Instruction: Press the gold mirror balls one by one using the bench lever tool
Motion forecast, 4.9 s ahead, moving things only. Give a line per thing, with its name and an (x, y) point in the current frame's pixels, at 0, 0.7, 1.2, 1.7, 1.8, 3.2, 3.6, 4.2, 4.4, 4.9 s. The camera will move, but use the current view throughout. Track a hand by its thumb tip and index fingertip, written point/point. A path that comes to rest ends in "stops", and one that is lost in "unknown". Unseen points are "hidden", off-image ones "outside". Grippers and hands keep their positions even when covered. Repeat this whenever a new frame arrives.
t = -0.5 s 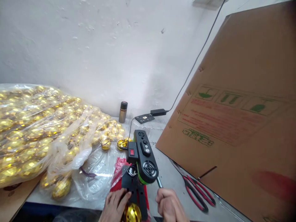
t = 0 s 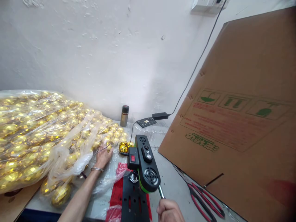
gold mirror ball: (107, 147) (129, 197) (137, 199) (137, 200) (137, 200) (135, 202) hidden hidden hidden hidden
gold mirror ball: (123, 148) (123, 148) (123, 148) (123, 148) (123, 148) (123, 148) (123, 148) (119, 162) (122, 186) (133, 199)
press lever with black grip: hidden outside outside (166, 220) (166, 220) outside (172, 220) outside (179, 221) outside
left hand: (111, 148)/(111, 149) (131, 203)/(129, 188) (136, 208)/(137, 189) (140, 209)/(137, 191) (140, 208)/(137, 191) (137, 208)/(136, 189) (116, 185)/(117, 172) (124, 161)/(120, 157) (121, 184)/(121, 176) (134, 205)/(130, 187)

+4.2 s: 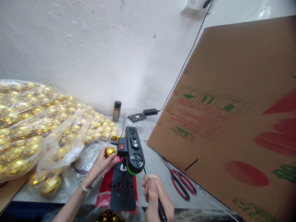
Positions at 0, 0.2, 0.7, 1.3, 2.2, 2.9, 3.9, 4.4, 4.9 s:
gold mirror ball: (110, 154) (112, 174) (122, 184) (125, 185) (125, 185) (125, 184) hidden hidden hidden
press lever with black grip: (154, 194) (156, 191) (156, 195) (155, 198) (148, 195) (148, 198) hidden hidden (147, 178)
clear plastic bag of gold balls: (49, 131) (49, 131) (49, 131) (49, 131) (49, 131) (49, 131) (49, 131) (49, 131) (38, 136)
left hand: (114, 152)/(111, 149) (112, 172)/(111, 166) (123, 190)/(120, 175) (127, 193)/(125, 177) stops
right hand: (151, 178)/(143, 196) (152, 174)/(143, 191) (152, 179)/(144, 194) (152, 184)/(142, 198) (149, 195)/(137, 206) (149, 195)/(138, 205) unknown

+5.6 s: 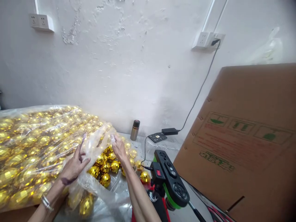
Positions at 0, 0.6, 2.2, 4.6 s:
clear plastic bag of gold balls: (55, 155) (56, 157) (49, 161) (43, 162)
purple ribbon tie: (80, 154) (94, 155) (88, 166) (95, 171)
left hand: (90, 157)/(82, 144) (102, 148)/(100, 138) (109, 150)/(109, 146) (106, 148)/(101, 152)
right hand: (110, 140)/(110, 141) (103, 160)/(99, 141) unknown

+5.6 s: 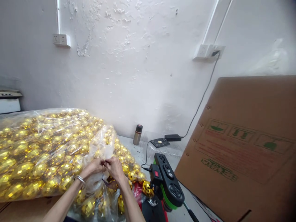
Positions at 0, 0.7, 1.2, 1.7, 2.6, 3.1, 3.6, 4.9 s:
left hand: (105, 167)/(103, 169) (101, 166)/(104, 163) (101, 164)/(104, 165) (102, 165)/(105, 164) (106, 159)/(107, 163) (105, 159)/(109, 159) (107, 159)/(108, 161) (105, 157)/(107, 161)
right hand: (102, 162)/(105, 163) (101, 165)/(101, 162) (106, 167)/(102, 166) (103, 162)/(105, 162) (107, 158)/(106, 160) unknown

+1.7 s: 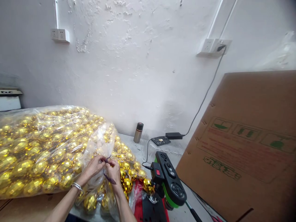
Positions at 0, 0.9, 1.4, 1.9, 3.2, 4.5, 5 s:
clear plastic bag of gold balls: (59, 154) (63, 153) (65, 152) (65, 153) (65, 153) (65, 153) (61, 155)
purple ribbon tie: (105, 173) (106, 175) (107, 175) (105, 170) (104, 169) (104, 164) (104, 166)
left hand: (103, 163)/(106, 162) (107, 156)/(108, 161) (106, 157)/(109, 157) (108, 157)/(109, 158) (106, 155)/(108, 158) (105, 148)/(106, 149) (105, 149)/(106, 151)

